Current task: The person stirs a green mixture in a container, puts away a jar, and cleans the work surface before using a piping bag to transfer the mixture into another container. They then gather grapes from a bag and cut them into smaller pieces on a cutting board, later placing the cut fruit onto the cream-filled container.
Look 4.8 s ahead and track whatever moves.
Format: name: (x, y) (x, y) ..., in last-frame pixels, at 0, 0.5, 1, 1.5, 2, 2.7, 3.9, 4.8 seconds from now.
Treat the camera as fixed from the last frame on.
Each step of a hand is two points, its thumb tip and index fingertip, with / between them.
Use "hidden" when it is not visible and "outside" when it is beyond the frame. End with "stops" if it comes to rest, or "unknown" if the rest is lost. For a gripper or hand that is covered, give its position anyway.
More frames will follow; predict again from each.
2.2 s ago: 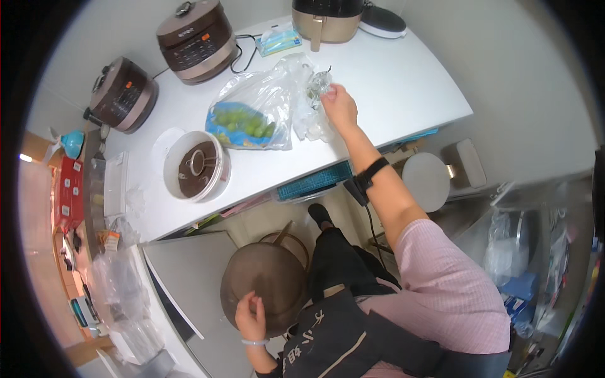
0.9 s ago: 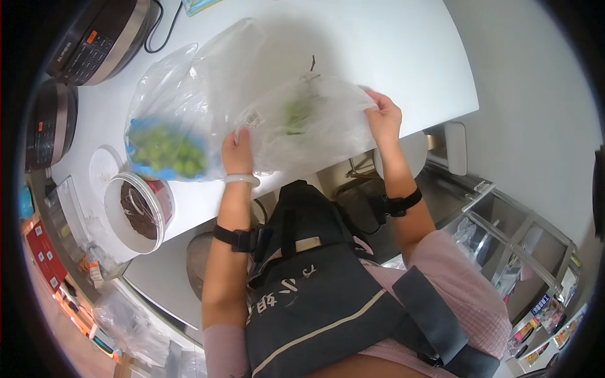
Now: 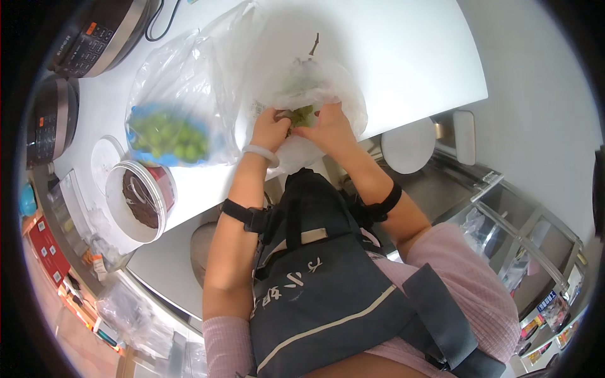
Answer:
small translucent plastic bag: (310, 102) (285, 97) (285, 97) (285, 97) (285, 97) (285, 97) hidden hidden
handful of green grapes: (300, 115) (266, 114) (269, 118) (262, 126) (301, 117) (263, 140) (276, 373) (296, 376)
left hand: (292, 117)/(288, 110) (256, 108)/(268, 109) (260, 113)/(276, 112) (248, 107)/(256, 110) (250, 108)/(255, 112) (224, 130)/(253, 106) (262, 370)/(269, 370) (293, 377)/(290, 375)
right hand: (297, 131)/(311, 113) (284, 130)/(296, 98) (261, 114)/(274, 101) (271, 111)/(277, 104) (284, 99)/(283, 105) (257, 132)/(254, 137) outside (259, 375)/(254, 376)

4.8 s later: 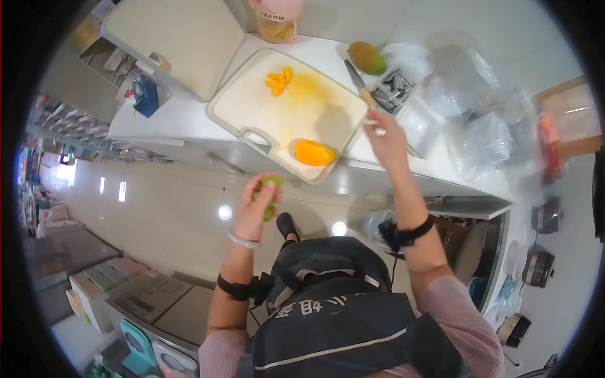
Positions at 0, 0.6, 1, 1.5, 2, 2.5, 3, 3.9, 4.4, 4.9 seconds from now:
handful of green grapes: (268, 195) (242, 112) (231, 110) (246, 110) (242, 109) (242, 111) (243, 113) (235, 104) (238, 102) (240, 105)
wooden-handled knife: (360, 85) (359, 81) (368, 86) (271, 110) (255, 117) (256, 119) (258, 113) (269, 119) (263, 111) (254, 112)
left hand: (275, 186)/(276, 175) (248, 113)/(250, 104) (236, 111)/(238, 104) (252, 114)/(254, 103) (249, 110)/(247, 103) (249, 112)/(247, 105) (251, 114)/(249, 106) (241, 106)/(244, 95) (246, 106)/(247, 96) (250, 105)/(247, 99)
right hand: (366, 126)/(369, 113) (370, 101)/(375, 102) (379, 111)/(387, 111) (279, 146)/(283, 144) (259, 155)/(270, 142) (257, 154)/(268, 143) (259, 147)/(266, 142) (270, 159)/(281, 152) (266, 148)/(278, 144) (256, 144)/(267, 142)

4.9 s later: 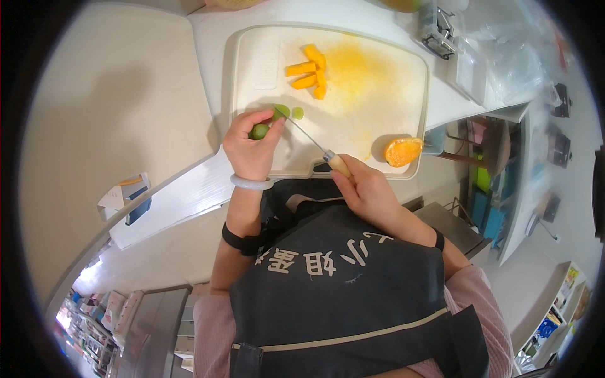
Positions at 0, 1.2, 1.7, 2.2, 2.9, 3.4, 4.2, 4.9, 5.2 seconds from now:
handful of green grapes: (265, 126) (276, 144) (297, 128) (296, 131) (300, 130) (300, 131) (285, 131) (284, 137) (286, 140)
wooden-handled knife: (318, 146) (353, 149) (344, 155) (345, 153) (330, 150) (337, 162) (346, 155) (329, 155) (328, 156)
left hand: (279, 119)/(269, 113) (291, 142)/(282, 128) (301, 135)/(297, 122) (302, 136)/(296, 123) (303, 136)/(297, 125) (304, 136)/(298, 125) (295, 132)/(289, 119) (298, 135)/(289, 127) (297, 136)/(290, 127)
right hand: (334, 175)/(338, 160) (370, 181)/(372, 169) (368, 184)/(366, 172) (364, 185)/(366, 172) (350, 184)/(356, 174) (351, 187)/(357, 181) (364, 188)/(368, 177) (346, 188)/(351, 174) (343, 186)/(349, 174)

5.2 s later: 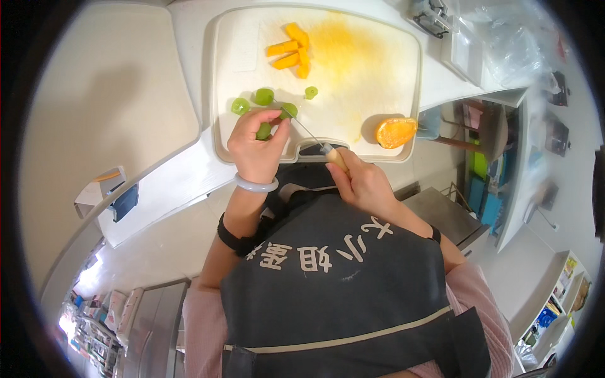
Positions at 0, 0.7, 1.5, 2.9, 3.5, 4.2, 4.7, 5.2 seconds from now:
handful of green grapes: (270, 125) (270, 117) (295, 98) (285, 116) (286, 112) stops
wooden-handled knife: (316, 140) (348, 134) (341, 133) (344, 142) (343, 142) (350, 140) (337, 138) (329, 138)
left hand: (282, 120)/(274, 111) (285, 111)/(281, 96) (304, 94)/(295, 91) (293, 117)/(287, 105) (290, 112)/(283, 109) unknown
right hand: (333, 170)/(339, 158) (367, 167)/(369, 157) (359, 165)/(364, 151) (364, 175)/(368, 163) (364, 178)/(369, 163) (367, 172)/(367, 166) (354, 174)/(363, 155) (345, 173)/(356, 158)

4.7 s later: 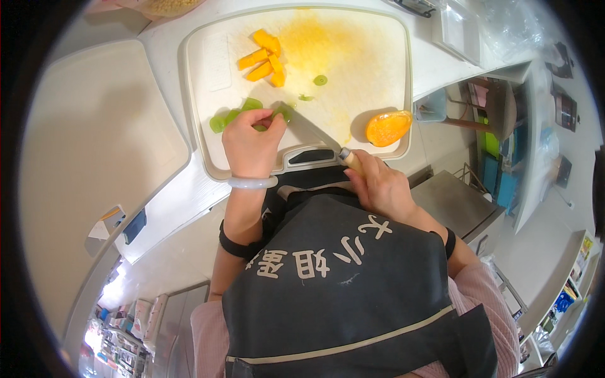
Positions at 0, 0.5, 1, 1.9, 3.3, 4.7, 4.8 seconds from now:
handful of green grapes: (271, 118) (268, 118) (238, 130) (277, 131) (273, 118) (220, 148) (227, 158)
wooden-handled knife: (327, 140) (319, 140) (340, 154) (338, 141) (311, 138) (330, 150) (310, 163)
left hand: (277, 117)/(269, 115) (279, 116)/(271, 114) (249, 120)/(239, 116) (283, 135)/(285, 109) (280, 124)/(270, 115) (240, 122)/(229, 107) (222, 130)/(220, 109)
right hand: (349, 175)/(357, 155) (339, 175)/(350, 158) (359, 189)/(369, 172) (358, 171)/(361, 160) (332, 169)/(339, 154) (359, 174)/(362, 167) (347, 183)/(351, 170)

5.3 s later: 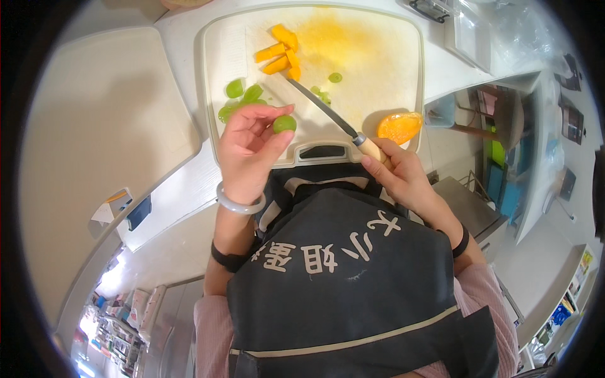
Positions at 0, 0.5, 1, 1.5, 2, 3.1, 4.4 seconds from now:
handful of green grapes: (284, 125) (289, 113) (294, 116) (295, 119) (292, 115) (282, 114) (259, 104)
wooden-handled knife: (342, 125) (345, 140) (347, 148) (349, 148) (341, 148) (333, 148) (361, 136)
left hand: (286, 136)/(275, 109) (292, 120)/(288, 106) (296, 121)/(292, 110) (298, 123)/(292, 110) (295, 120)/(286, 109) (282, 122)/(272, 111) (270, 116)/(279, 102)
right hand: (365, 160)/(366, 151) (364, 172)/(367, 160) (374, 179)/(381, 167) (377, 180)/(382, 172) (363, 179)/(369, 163) (353, 177)/(360, 164) (382, 169)/(385, 159)

